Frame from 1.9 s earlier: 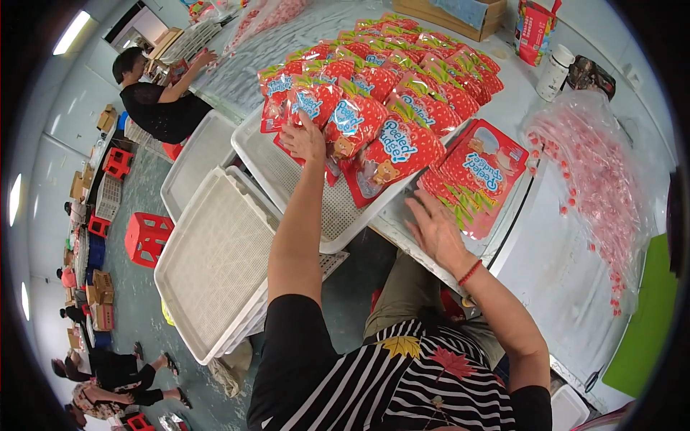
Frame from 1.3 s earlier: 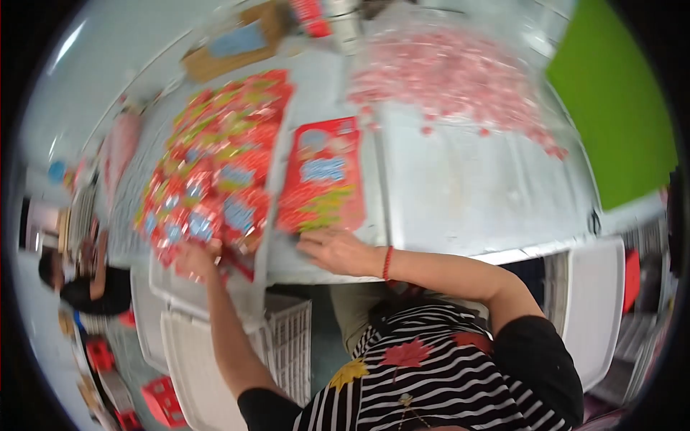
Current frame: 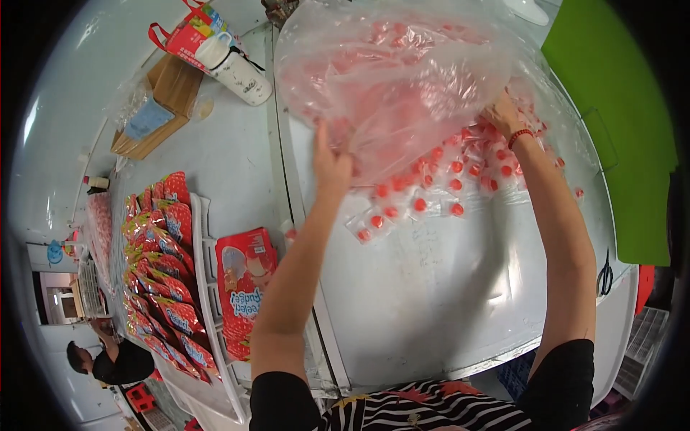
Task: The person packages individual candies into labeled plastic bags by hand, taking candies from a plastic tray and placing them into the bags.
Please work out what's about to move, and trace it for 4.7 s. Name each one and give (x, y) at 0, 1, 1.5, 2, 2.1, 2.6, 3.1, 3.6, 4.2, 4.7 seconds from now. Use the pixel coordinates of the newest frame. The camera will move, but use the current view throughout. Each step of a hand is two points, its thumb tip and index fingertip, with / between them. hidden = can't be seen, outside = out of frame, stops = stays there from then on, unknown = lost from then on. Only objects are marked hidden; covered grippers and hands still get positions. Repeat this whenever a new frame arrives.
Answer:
red Peeled Fudge pouch: (245, 291) (245, 291) (245, 291) (245, 291) (253, 291) (244, 294) (333, 300) (334, 300) (318, 295) (340, 297)
large clear plastic bag of candies: (394, 92) (433, 106) stops
left hand: (341, 150)/(319, 116) (382, 189)/(356, 162) (403, 261)/(379, 230) (267, 323)/(252, 307) (270, 320)/(258, 303) (248, 319)/(248, 307) (361, 332)/(353, 333) (338, 326)/(329, 327) (331, 320)/(331, 302) (382, 336)/(385, 321)
right hand: (464, 93)/(461, 81) (429, 171)/(428, 148) (473, 204)/(471, 169) (442, 286)/(441, 263) (428, 296)/(426, 275) (399, 332)/(394, 317) (365, 333)/(369, 313) (365, 319)/(366, 309) (343, 323)/(347, 309) (349, 272)/(349, 289)

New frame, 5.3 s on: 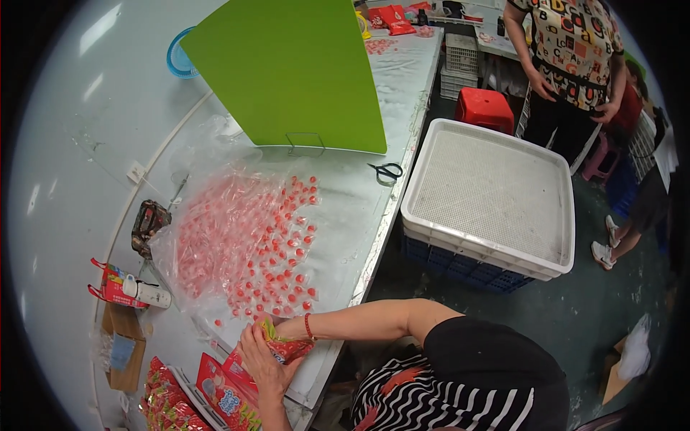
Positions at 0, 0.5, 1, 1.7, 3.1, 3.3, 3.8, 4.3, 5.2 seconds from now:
red Peeled Fudge pouch: (270, 353) (279, 378) (280, 402) (267, 425) (290, 427) (290, 425) (284, 429) (288, 425) (282, 423)
bunch of wrapped red candies: hidden hidden hidden (272, 341) (272, 341) (273, 347) (269, 351) (265, 364) (263, 367)
left hand: (301, 360)/(254, 328) (296, 368)/(250, 354) (301, 392)/(251, 391) (290, 415)/(237, 421) (313, 418)/(267, 416) (315, 420)/(268, 418) (309, 422)/(263, 423) (310, 421)/(266, 423) (307, 419)/(260, 418)
right hand: (259, 347)/(266, 352) (275, 348)/(276, 351) (258, 341)/(248, 321) (256, 285)/(259, 284) (277, 318)/(270, 310) (274, 366)/(256, 361) (257, 330)/(250, 323) (268, 379)/(255, 367) (298, 250)/(291, 259)

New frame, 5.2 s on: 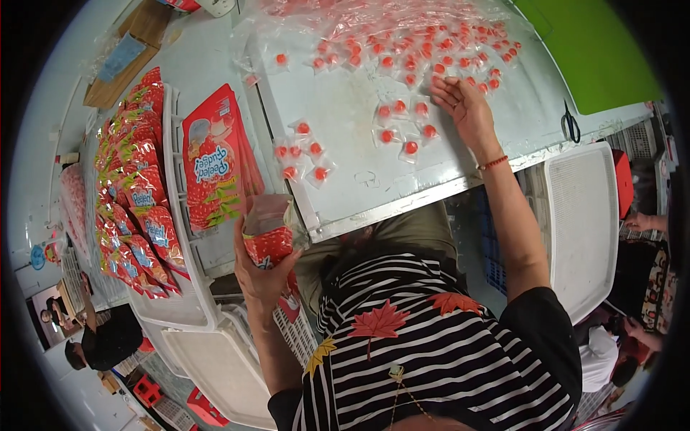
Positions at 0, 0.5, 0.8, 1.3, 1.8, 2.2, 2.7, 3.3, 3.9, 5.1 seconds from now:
right hand: (464, 81)/(445, 77) (438, 79)/(435, 72) (389, 140)/(398, 101) (324, 140)/(322, 120) (388, 82)/(388, 67) (460, 50)/(451, 45) (414, 76)/(412, 64) (447, 80)/(443, 63) (448, 88)/(447, 76) (328, 97)/(317, 88)

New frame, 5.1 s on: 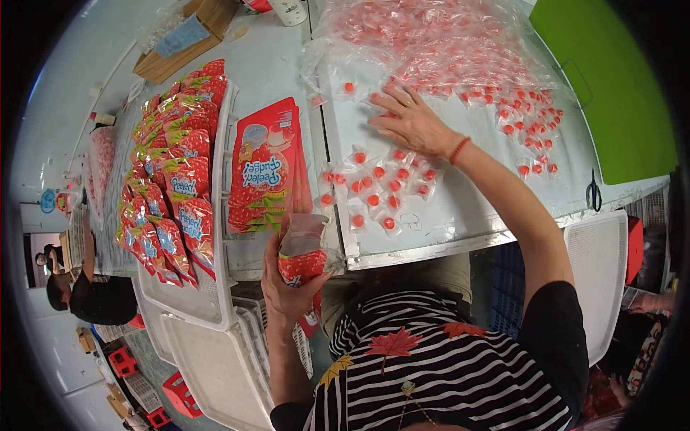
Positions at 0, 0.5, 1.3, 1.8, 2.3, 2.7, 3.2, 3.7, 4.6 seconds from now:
red Peeled Fudge pouch: (302, 262) (269, 273) (312, 229) (329, 212) (338, 204) (337, 207) (259, 226) (269, 245) (322, 217)
bunch of wrapped red candies: (377, 185) (377, 185) (386, 194) (383, 192) (344, 177) hidden hidden hidden hidden
bunch of wrapped red candies: hidden hidden hidden hidden hidden hidden (354, 191) (355, 184) (320, 171)
left hand: (328, 275)/(278, 232) (299, 280)/(243, 249) (343, 241)/(284, 200) (357, 224)/(315, 181) (369, 215)/(318, 165) (371, 211)/(308, 168) (304, 224)/(214, 210) (306, 242)/(226, 230) (362, 217)/(300, 179)
right hand: (385, 132)/(376, 121) (396, 127)/(386, 104) (396, 198)/(388, 171) (393, 177)/(390, 167) (348, 162)/(353, 156) (328, 169)/(331, 154) (379, 202)/(391, 155) (352, 198)/(355, 182) (314, 187)/(300, 162)

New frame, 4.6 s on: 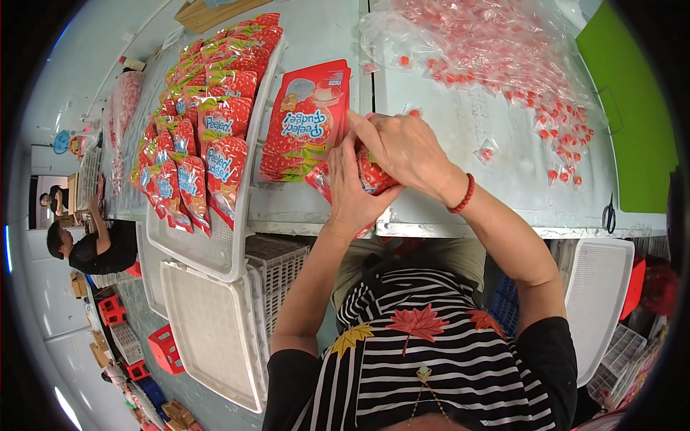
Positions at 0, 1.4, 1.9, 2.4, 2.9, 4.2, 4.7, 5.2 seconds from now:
red Peeled Fudge pouch: (364, 175) (284, 204) (295, 195) (408, 160) (403, 164) (387, 176) (384, 176) (396, 201)
bunch of wrapped red candies: hidden (370, 145) (453, 164) (484, 137) (416, 129) hidden hidden hidden
left hand: (401, 184)/(353, 132) (324, 207)/(245, 193) (327, 205)/(253, 191) (428, 182)/(370, 123) (427, 176)/(383, 120) (375, 135)/(382, 147) (345, 143)/(358, 133) (381, 151)/(388, 136)
right hand: (365, 142)/(356, 115) (349, 170)/(355, 137) (445, 153)/(448, 146) (481, 132)/(482, 131) (410, 128)/(420, 124) (417, 185)/(439, 170) (427, 153)/(429, 134) (422, 173)/(430, 147)

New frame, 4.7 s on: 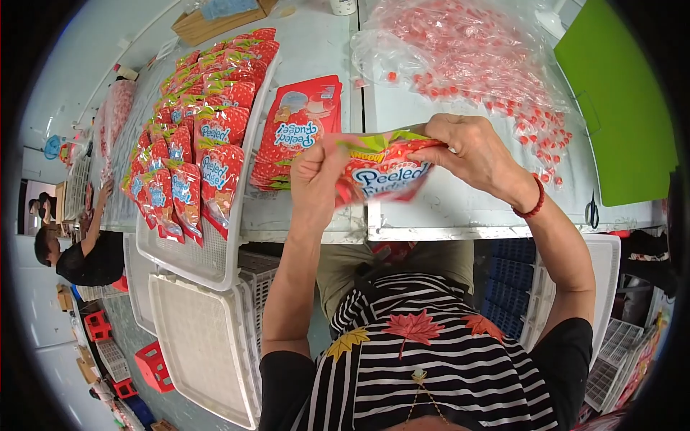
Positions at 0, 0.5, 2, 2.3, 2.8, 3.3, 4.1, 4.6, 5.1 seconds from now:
red Peeled Fudge pouch: (383, 170) (394, 194) (216, 188) (139, 239) (151, 189) (143, 199) stops
red Peeled Fudge pouch: (298, 129) (298, 129) (298, 129) (298, 129) (298, 129) (298, 129) (300, 118) (374, 139) (376, 147)
left hand: (343, 147)/(354, 137) (376, 154)/(382, 141) (295, 199)/(216, 185) (170, 225)/(149, 230) (159, 176)/(146, 205) (191, 158)/(178, 149) (286, 145)/(292, 135) (388, 173)/(380, 172) (398, 182)/(392, 180)
right hand: (418, 155)/(419, 138) (414, 173)/(420, 150) (240, 218)/(246, 203) (251, 263)/(230, 240) (388, 215)/(388, 208) (387, 209)/(385, 211) (383, 210)/(379, 209) (397, 167)/(400, 171) (410, 169)/(406, 175)

